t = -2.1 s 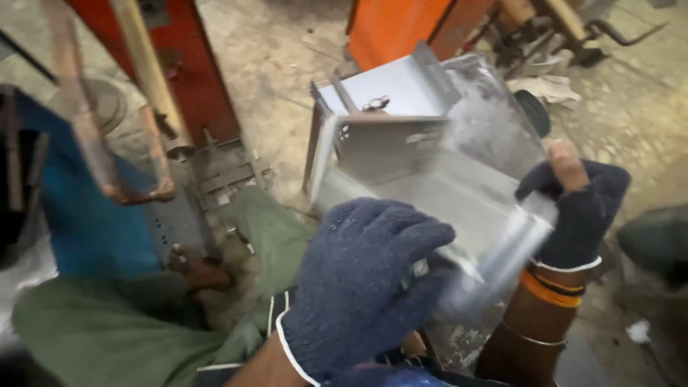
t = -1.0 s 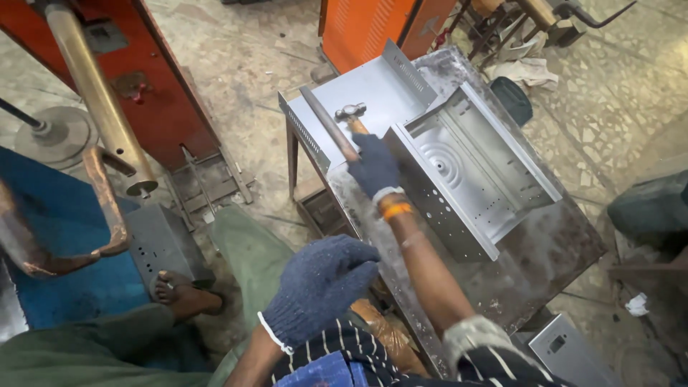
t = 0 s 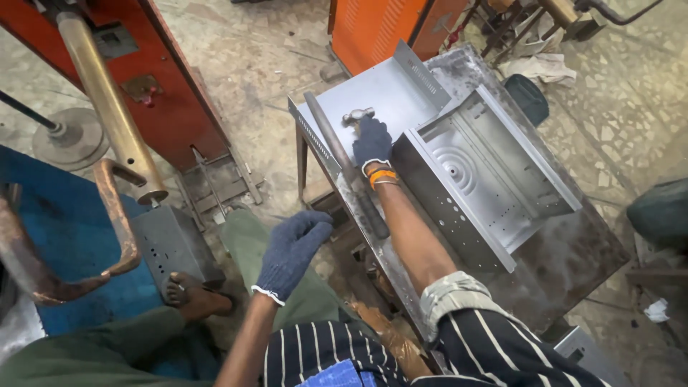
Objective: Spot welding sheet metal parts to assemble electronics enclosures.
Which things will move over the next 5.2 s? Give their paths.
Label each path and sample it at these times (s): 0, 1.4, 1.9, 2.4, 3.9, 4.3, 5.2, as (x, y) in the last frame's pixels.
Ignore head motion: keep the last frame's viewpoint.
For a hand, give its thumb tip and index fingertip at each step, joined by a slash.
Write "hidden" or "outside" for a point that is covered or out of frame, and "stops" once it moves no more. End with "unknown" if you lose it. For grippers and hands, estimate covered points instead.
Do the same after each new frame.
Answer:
wooden-handled ball-peen hammer: (368, 138) (356, 160) stops
ring-embossed vented enclosure body: hidden outside outside outside hidden (277, 103) (144, 201)
left hand: (325, 227)/(327, 222) outside unknown
right hand: (358, 139)/(362, 123) outside outside outside unknown

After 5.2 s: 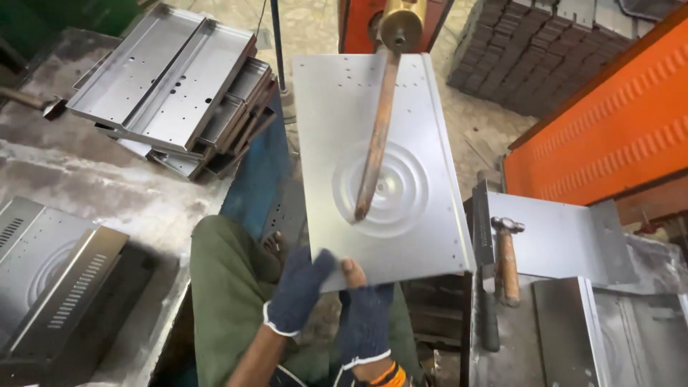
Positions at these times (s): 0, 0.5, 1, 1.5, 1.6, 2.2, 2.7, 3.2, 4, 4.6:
ring-embossed vented enclosure body: (378, 170) (379, 176) (384, 171) (372, 163) (372, 165) (373, 163) (368, 168) (369, 161) (393, 119) (399, 118)
flanged metal side panel: (191, 86) (188, 81) (214, 116) (252, 237) (224, 194) (284, 209) (285, 188) (289, 173) (321, 128) (331, 129)
left hand: (328, 254)/(332, 252) (230, 99)/(215, 89) (190, 145)/(191, 151) (220, 210)/(254, 211) (226, 211)/(260, 213) (264, 188)/(288, 209) (274, 174)/(291, 190) (289, 185)/(313, 181) (340, 152)/(329, 117) (348, 151)/(325, 108)
right hand: (349, 264)/(357, 249) (350, 249)/(367, 234) (355, 258)/(378, 237) (355, 251)/(373, 230) (357, 254)/(375, 231) (365, 245)/(375, 229) (361, 255)/(365, 245) (359, 252)/(372, 236) (412, 196)/(412, 185) (418, 190)/(426, 175)

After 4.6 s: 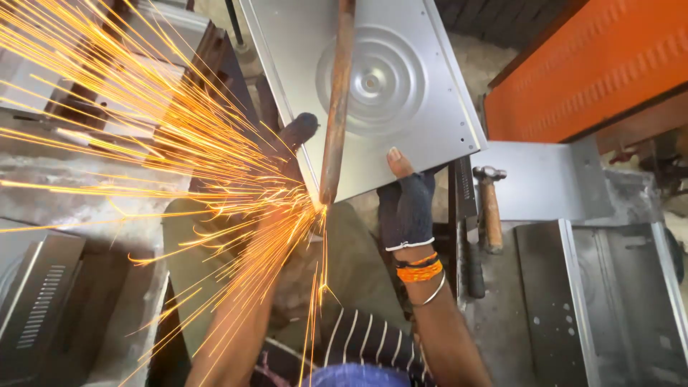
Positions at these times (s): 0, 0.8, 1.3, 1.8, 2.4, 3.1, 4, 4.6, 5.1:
ring-embossed vented enclosure body: (363, 70) (331, 145) (400, 124) (427, 111) (443, 110) (422, 103) (360, 106) (298, 96) (243, 87)
flanged metal side panel: (277, 97) (288, 218) (379, 215) (406, 203) (432, 202) (409, 197) (353, 198) (293, 190) (229, 179)
left hand: (307, 119)/(272, 66) (255, 195)/(217, 178) (261, 138)/(256, 111) (290, 139)/(280, 109) (340, 187)/(297, 122) (327, 209)/(296, 151) (261, 187)/(218, 131) (208, 190)/(152, 126) (117, 156)/(97, 121)
right hand: (393, 154)/(401, 135) (418, 214)/(418, 184) (502, 177)/(492, 164) (529, 157)/(513, 142) (551, 143)/(535, 129) (537, 137)/(524, 124) (470, 124)/(452, 116) (416, 130)/(404, 106) (368, 119)/(368, 96)

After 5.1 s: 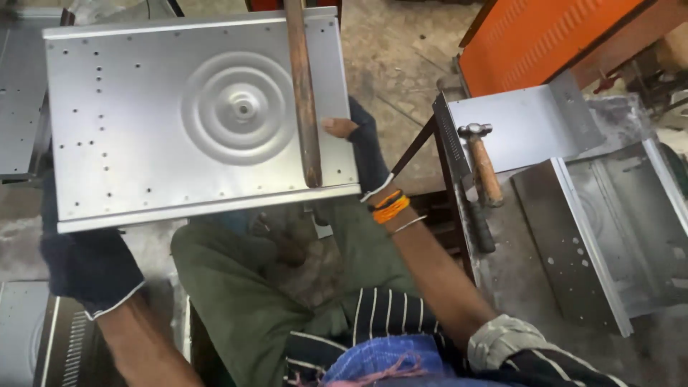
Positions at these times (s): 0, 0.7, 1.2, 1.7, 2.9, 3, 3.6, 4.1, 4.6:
ring-embossed vented enclosure body: (202, 118) (241, 118) (343, 117) (336, 151) (356, 166) (360, 166) (346, 144) (349, 148) (352, 200)
flanged metal side panel: (210, 207) (253, 205) (278, 182) (267, 174) (287, 194) (291, 196) (276, 169) (282, 179) (271, 232)
left hand: (100, 211)/(76, 183) (184, 168)/(205, 147) (244, 164)/(252, 160) (267, 133)/(260, 131) (269, 139)/(274, 141) (268, 138)/(277, 142) (245, 104)/(260, 123) (254, 114)/(263, 128) (237, 180)/(253, 176)
right hand: (331, 120)/(327, 97) (372, 114)/(360, 98) (406, 162)/(402, 158) (305, 116)/(333, 137) (323, 135)/(354, 147) (325, 135)/(355, 150) (311, 108)/(342, 121) (312, 116)/(339, 130) (314, 181)/(349, 186)

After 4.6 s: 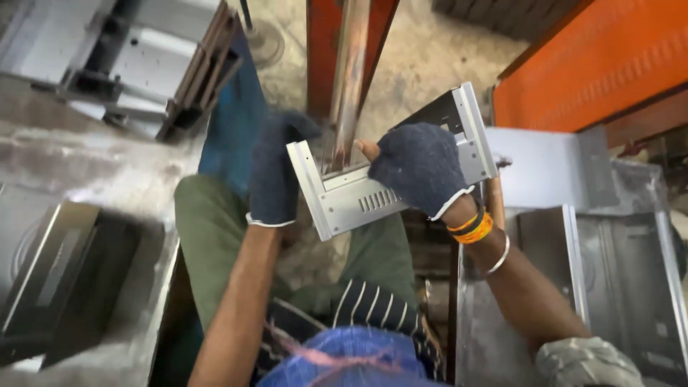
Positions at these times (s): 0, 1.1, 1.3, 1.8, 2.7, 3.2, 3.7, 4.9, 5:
ring-embossed vented enclosure body: (392, 183) (348, 204) (335, 189) (317, 135) (291, 79) (301, 64) (326, 47) (301, 104) (303, 131)
flanged metal side panel: (308, 190) (317, 150) (306, 139) (286, 72) outside outside outside (262, 24) (258, 68)
left hand: (291, 134)/(306, 134) (348, 180)/(328, 195) (344, 184)/(330, 195) (342, 144)/(316, 161) (334, 101)/(308, 121) (343, 85)/(319, 100) (362, 82)/(338, 102) (345, 109)/(321, 125) (337, 124)/(311, 141)
right hand: (365, 153)/(393, 168) (391, 161)/(370, 158) (372, 159)/(366, 166) (373, 129)/(373, 154) (386, 100)/(378, 124) (389, 79)/(377, 103) (408, 77)/(393, 101) (404, 106)/(388, 128) (415, 108)/(385, 122)

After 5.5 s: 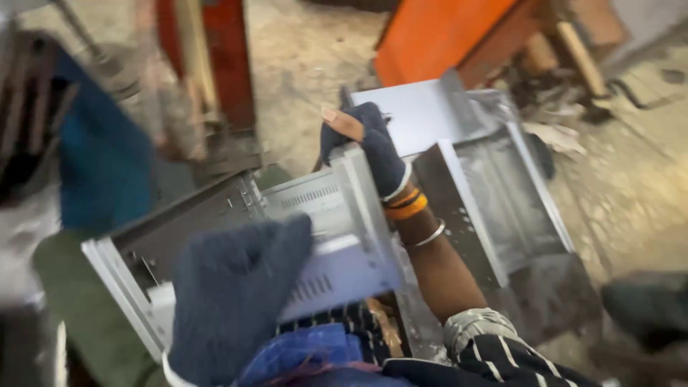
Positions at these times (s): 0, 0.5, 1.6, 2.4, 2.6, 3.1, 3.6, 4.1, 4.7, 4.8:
ring-embossed vented enclosure body: (253, 263) (522, 162) (489, 172) stops
flanged metal side panel: (172, 231) (539, 111) (475, 134) stops
ring-embossed vented enclosure body: hidden hidden outside outside outside (241, 30) (242, 111) (227, 116) (229, 110) (232, 111)
left hand: (303, 230)/(306, 246) (420, 248)/(422, 226) outside outside outside (251, 199)/(249, 176) (242, 220)/(247, 205) (161, 207)/(158, 192) outside (1, 184)/outside
right hand: (335, 114)/(338, 153) (579, 167)/(569, 175) (89, 323)/(95, 307) outside outside (288, 174)/(269, 179) (270, 213)/(258, 202) (243, 215)/(249, 204) (245, 225)/(238, 198) (249, 213)/(251, 197)

